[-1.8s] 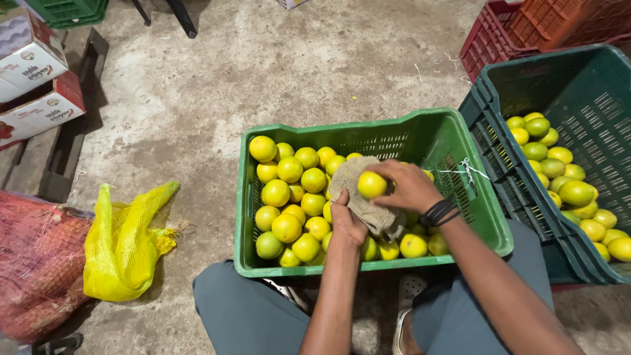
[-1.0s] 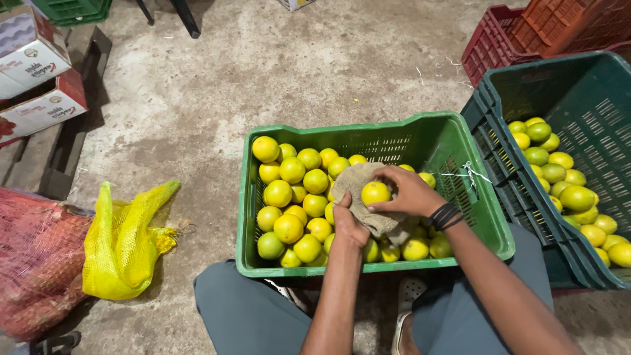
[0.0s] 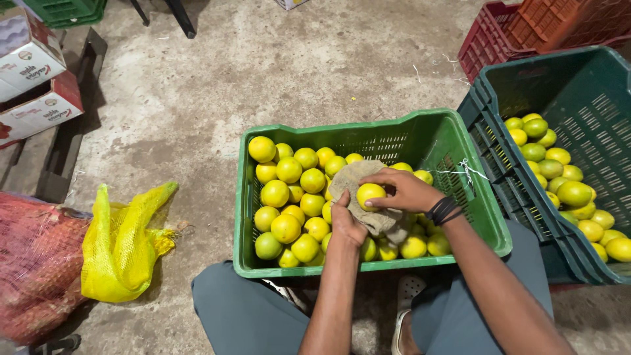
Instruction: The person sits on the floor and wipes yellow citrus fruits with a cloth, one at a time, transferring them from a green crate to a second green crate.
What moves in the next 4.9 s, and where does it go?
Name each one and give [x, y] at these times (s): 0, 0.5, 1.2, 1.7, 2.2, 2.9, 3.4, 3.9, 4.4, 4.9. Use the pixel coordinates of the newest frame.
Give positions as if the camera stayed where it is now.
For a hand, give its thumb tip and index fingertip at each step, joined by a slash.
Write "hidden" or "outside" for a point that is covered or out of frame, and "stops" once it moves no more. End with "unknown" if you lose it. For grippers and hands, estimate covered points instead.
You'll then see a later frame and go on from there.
beige wiping cloth: [362, 199] [370, 190] [363, 188] [363, 187] [362, 184] [356, 186] stops
yellow citrus fruit: [371, 196] [503, 105] [563, 140] stops
yellow citrus fruit: [401, 169] [401, 169] [397, 173] [397, 153] [367, 205] [372, 171] [370, 168] [367, 171] [368, 168] [366, 176]
left hand: [346, 190]/[361, 179] [342, 188]/[359, 177] [346, 185]/[350, 174] [346, 183]/[359, 174] [344, 185]/[363, 178] [341, 184]/[353, 172] [335, 182]/[349, 170] stops
right hand: [369, 207]/[359, 182] [489, 119]/[485, 114] [401, 183]/[396, 167] [392, 164]/[393, 141] [370, 204]/[360, 186] [369, 188]/[371, 156] [366, 185]/[366, 155] [364, 191]/[364, 155] [369, 186]/[370, 152] [365, 185]/[365, 156]

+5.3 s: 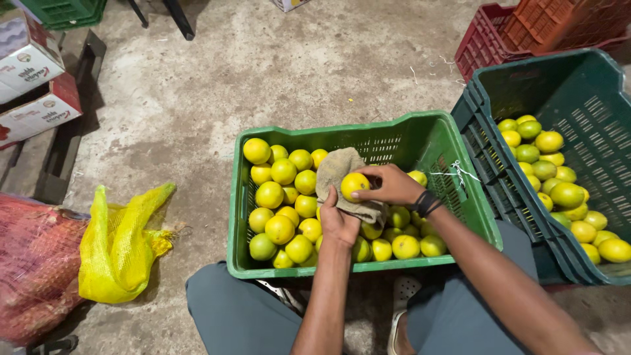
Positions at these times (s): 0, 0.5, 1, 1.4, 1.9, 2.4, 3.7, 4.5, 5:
yellow citrus fruit: [355, 186] [355, 193] [355, 191] [357, 180] [356, 169] [350, 178] [362, 181] [351, 193] [355, 189]
right hand: [355, 198]/[350, 174] [357, 200]/[352, 176] [360, 200]/[357, 183] [350, 196]/[355, 167] [355, 189]/[362, 156] [356, 177]/[359, 161] [363, 198]/[358, 165] [360, 208]/[345, 178] [360, 202]/[351, 173]

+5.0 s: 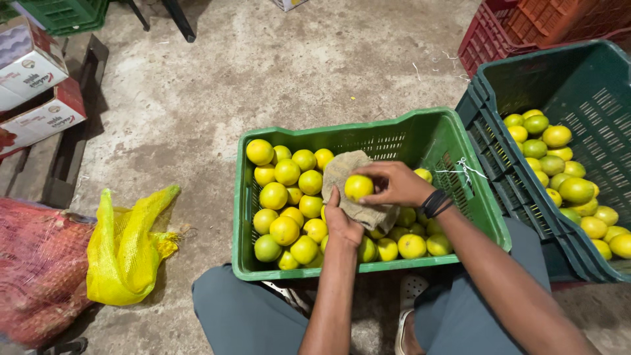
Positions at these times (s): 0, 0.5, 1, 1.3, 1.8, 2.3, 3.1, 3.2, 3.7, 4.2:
beige wiping cloth: [355, 185] [356, 191] [355, 190] [355, 188] [355, 189] [366, 195] [355, 189] [359, 190] [357, 188] [357, 184]
yellow citrus fruit: [359, 187] [364, 169] [367, 168] [365, 172] [364, 167] [367, 168] [367, 169] [372, 166] [375, 170] [537, 139]
right hand: [364, 201]/[355, 171] [367, 191]/[364, 154] [361, 189]/[366, 155] [360, 188]/[362, 156] [360, 186]/[362, 153] [364, 190]/[363, 155] [359, 189]/[367, 156] [362, 180]/[374, 151] [378, 187]/[376, 156] [453, 128]/[459, 117]

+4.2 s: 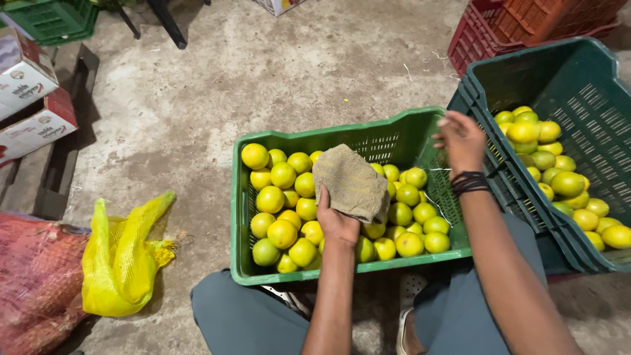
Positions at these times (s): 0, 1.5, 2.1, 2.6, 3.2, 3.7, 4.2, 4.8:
beige wiping cloth: [351, 183] [343, 185] [344, 184] [340, 180] [344, 190] [343, 185] [333, 180] [338, 177]
yellow citrus fruit: [524, 132] [560, 148] stops
yellow-green citrus fruit: hidden [353, 196] [353, 191] [346, 191] [352, 176] [343, 192] [343, 179] [344, 185]
right hand: [443, 124]/[448, 113] [359, 211]/[346, 184] [350, 203]/[345, 174] [349, 196]/[343, 171] [354, 186]/[354, 163] [350, 201]/[342, 174] [354, 179]/[348, 161] [355, 186]/[350, 166]

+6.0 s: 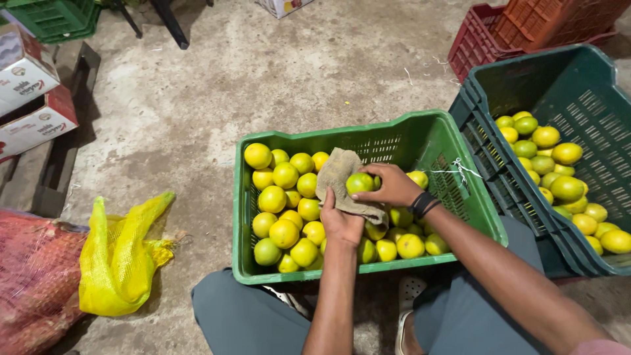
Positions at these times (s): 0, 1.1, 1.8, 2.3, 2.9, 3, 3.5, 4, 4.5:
yellow-green citrus fruit: [360, 185] [357, 192] [355, 175] [352, 182] [353, 186] [358, 175] [365, 173] [365, 177] [363, 189]
right hand: [358, 198]/[359, 175] [362, 202]/[354, 176] [357, 188]/[360, 160] [357, 186]/[355, 160] [354, 205]/[353, 172] [355, 193]/[362, 160] [362, 191]/[364, 161] [365, 195]/[359, 164] [365, 205]/[355, 171]

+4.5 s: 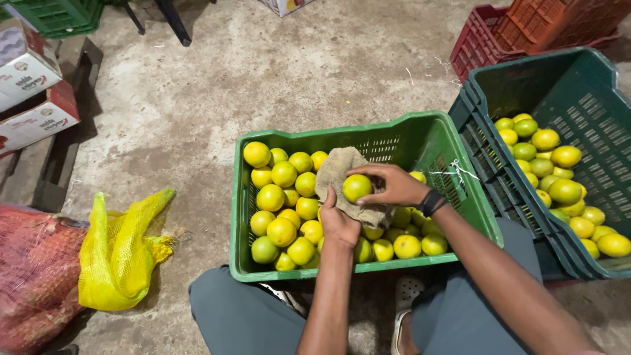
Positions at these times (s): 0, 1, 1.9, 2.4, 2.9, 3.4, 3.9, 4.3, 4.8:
beige wiping cloth: [347, 181] [342, 182] [343, 186] [341, 187] [344, 187] [348, 192] [349, 195] [349, 194] [351, 185]
yellow-green citrus fruit: [357, 188] [357, 176] [355, 166] [357, 177] [356, 177] [355, 180] [360, 185] [360, 179] [472, 110]
right hand: [359, 204]/[350, 170] [361, 187]/[359, 159] [363, 184]/[358, 152] [356, 195]/[351, 160] [355, 190]/[357, 161] [362, 198]/[351, 171] [360, 191]/[363, 169] [360, 196]/[358, 165] [476, 111]/[479, 105]

